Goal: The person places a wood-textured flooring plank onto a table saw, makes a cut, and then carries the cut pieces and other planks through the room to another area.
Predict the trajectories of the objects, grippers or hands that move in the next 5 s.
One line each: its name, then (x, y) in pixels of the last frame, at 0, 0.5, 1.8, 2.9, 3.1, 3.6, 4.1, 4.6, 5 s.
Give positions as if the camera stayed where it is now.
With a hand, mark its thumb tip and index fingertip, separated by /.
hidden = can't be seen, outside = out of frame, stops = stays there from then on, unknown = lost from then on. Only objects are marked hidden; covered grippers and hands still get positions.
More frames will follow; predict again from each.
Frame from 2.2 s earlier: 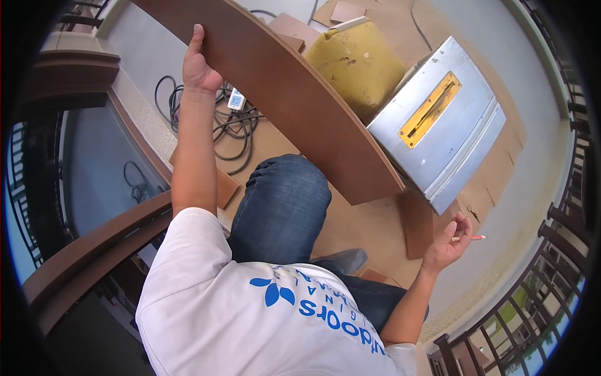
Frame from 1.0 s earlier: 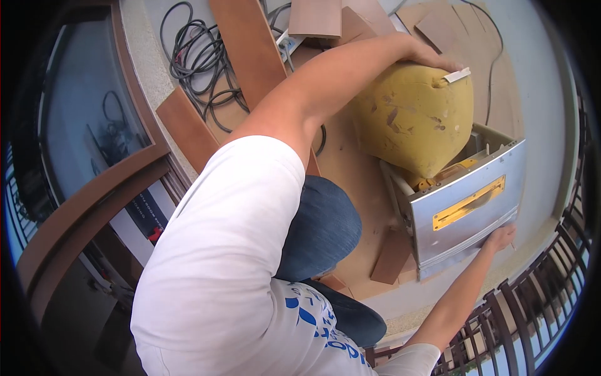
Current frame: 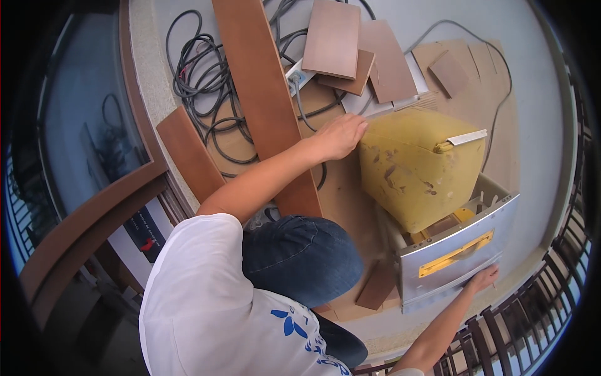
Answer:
yellow dust bag: (420, 167) (420, 167) (420, 167) (420, 167) (420, 167) (420, 167) (420, 167) (479, 159) (452, 147)
white corrugated cardboard piece: (390, 103) (390, 103) (405, 122) (436, 113) (441, 117) (437, 115) (435, 112) (429, 82) (429, 82)
left hand: (366, 128)/(370, 123) (375, 129)/(393, 116) (396, 122)/(394, 116) (423, 118)/(413, 103) (430, 115)/(420, 116) (429, 115)/(419, 118) (420, 106)/(425, 94) (486, 145)/(489, 119) (396, 145)/(402, 136)
right hand: (496, 264)/(494, 265) (496, 264)/(491, 262) (494, 260)/(489, 255) (514, 248)/(506, 249) (513, 251)/(505, 252) (513, 250)/(505, 252) (514, 251)/(509, 250) (515, 248)/(508, 252) (515, 246)/(508, 253)

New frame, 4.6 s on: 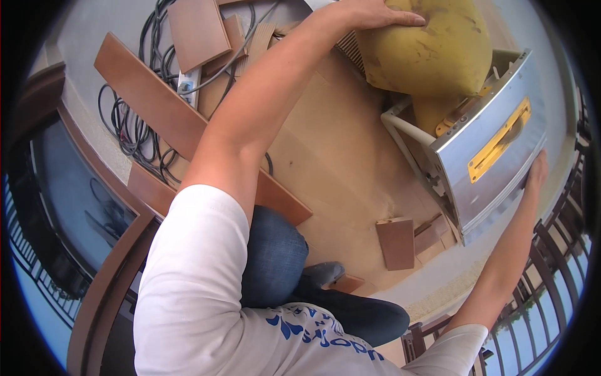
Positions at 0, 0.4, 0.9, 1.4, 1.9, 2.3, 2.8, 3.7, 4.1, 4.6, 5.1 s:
long brown flooring plank: (178, 122) (178, 122) (178, 122) (178, 122) (190, 136) (208, 153) (187, 375) hidden (522, 11) (535, 31) (530, 26)
pencil: hidden hidden hidden hidden (545, 164) (507, 212) (503, 205) (550, 148) (549, 153) (547, 159) (547, 158)
yellow dust bag: (427, 49) (395, 54) (415, 46) (405, 44) (468, 52) stops
left hand: (419, 23)/outside (327, 88)/(328, 74) outside (366, 11)/outside (199, 145)/(174, 138) (189, 134)/(194, 130) unknown
right hand: (542, 148)/(536, 154) (542, 146)/(536, 156) (541, 148)/(537, 156) (539, 141)/(537, 150) (539, 139)/(538, 145) (498, 193)/(507, 192) (494, 196)/(501, 193) (551, 145)/(544, 142) (540, 137)/(537, 136) (539, 145)/(537, 142) (538, 147)/(537, 141)

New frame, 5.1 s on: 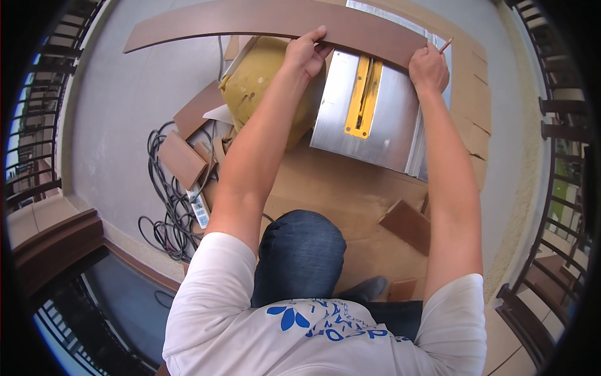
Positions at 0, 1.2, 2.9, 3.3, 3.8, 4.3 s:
long brown flooring plank: (280, 18) (277, 23) (273, 39) (272, 44) (269, 49) (266, 55)
pencil: (444, 46) (445, 50) (445, 67) (446, 72) (445, 78) (445, 82)
left hand: (322, 29)/(322, 30) (322, 33)/(323, 33) (317, 53)/(317, 52) (316, 58)/(316, 55) (314, 65)/(314, 62) (312, 70)/(313, 66)
right hand: (426, 49)/(427, 46) (427, 53)/(427, 49) (424, 71)/(428, 64) (424, 76)/(428, 67) (423, 82)/(427, 74) (422, 86)/(427, 78)

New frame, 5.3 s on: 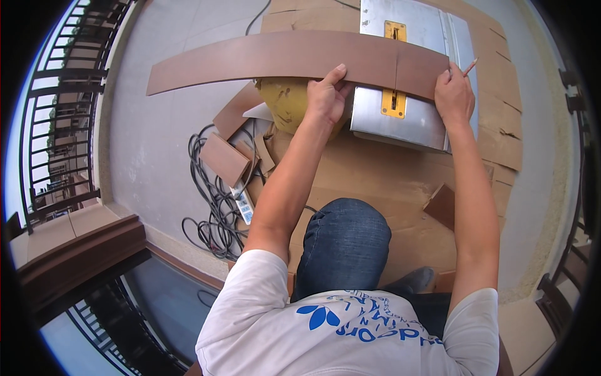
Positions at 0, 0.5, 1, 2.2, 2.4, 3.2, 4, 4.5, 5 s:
long brown flooring plank: (296, 54) (296, 56) (286, 58) (280, 61) (280, 61) (272, 58) (244, 157) (255, 155) (259, 150)
short square plank offcut: hidden hidden (420, 79) (431, 96) (431, 95) (430, 93) (477, 141) (483, 279) (445, 296)
pencil: (469, 68) (470, 71) (470, 73) (481, 89) (480, 89) (479, 87) (506, 246) (498, 297) (455, 315)
left hand: (342, 67)/(341, 63) (342, 70)/(339, 65) (342, 72)/(340, 67) (343, 73)/(340, 69) (342, 73)/(340, 69) (341, 68)/(340, 63) (258, 196)/(258, 185) (273, 175)/(271, 172) (281, 164)/(277, 166)
right hand: (447, 73)/(451, 64) (447, 76)/(452, 67) (447, 79)/(451, 70) (455, 96)/(458, 85) (455, 96)/(458, 85) (449, 89)/(455, 83) (496, 137)/(487, 142) (486, 287)/(485, 287) (446, 304)/(447, 304)

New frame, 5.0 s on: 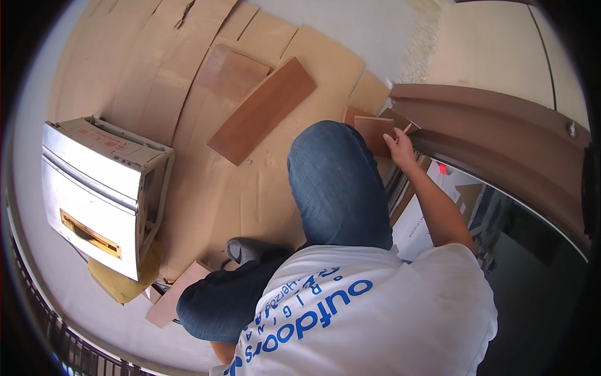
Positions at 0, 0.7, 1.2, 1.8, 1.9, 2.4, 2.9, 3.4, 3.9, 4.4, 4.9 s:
medium brown flooring plank: (242, 352) (242, 352) (242, 352) (242, 352) (242, 352) (284, 333) (286, 334) outside (216, 340) (194, 293) (190, 288)
notched brown flooring plank: (262, 111) (262, 111) (262, 111) (262, 111) (262, 111) (262, 111) (262, 111) (255, 96) (257, 106) (264, 122) (270, 125)
pencil: (407, 129) (271, 25) hidden hidden hidden hidden (209, 94) (217, 76) (220, 85) (232, 103) (246, 106)
left hand: (189, 275)/(191, 274) (207, 287)/(214, 286) (262, 282)/(266, 281) (310, 280)/(311, 279) (309, 287)/(310, 285) (297, 292)/(306, 291) (290, 291)/(301, 292) (301, 321)/(306, 323) (223, 375)/(217, 369) (193, 293)/(196, 287) (187, 288)/(194, 280)
right hand: (385, 138)/(387, 134) (251, 59)/(244, 44) (39, 118)/(41, 105) (37, 120)/(38, 111) (41, 103)/(45, 96) (215, 51)/(215, 44) (242, 110)/(227, 101) (248, 101)/(236, 78) (254, 108)/(239, 90) (258, 124)/(253, 110) (269, 125)/(262, 116)

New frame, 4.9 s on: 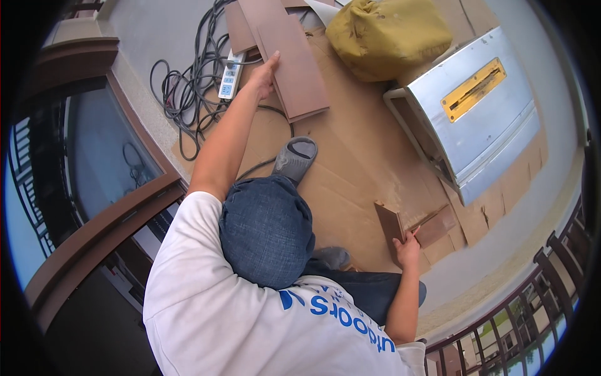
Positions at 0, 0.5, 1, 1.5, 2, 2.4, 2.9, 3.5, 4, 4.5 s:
long brown flooring plank: (268, 21) (260, 15) hidden hidden hidden hidden outside outside outside outside
medium brown flooring plank: (295, 73) (271, 70) hidden hidden hidden hidden outside hidden hidden hidden
notched brown flooring plank: (392, 233) (376, 234) outside outside outside (152, 342) (158, 361) (165, 362) (168, 362) (175, 363)
pencil: (416, 231) (402, 243) outside hidden hidden hidden hidden hidden hidden hidden
left hand: (285, 56)/(280, 62) (251, 40)/(252, 51) unknown
right hand: (396, 239)/(403, 235) (378, 253)/(386, 240) outside outside outside/(150, 367) (151, 341)/(145, 331) (156, 361)/(153, 356) (151, 349)/(148, 345) (168, 362)/(165, 359) (176, 364)/(173, 360)

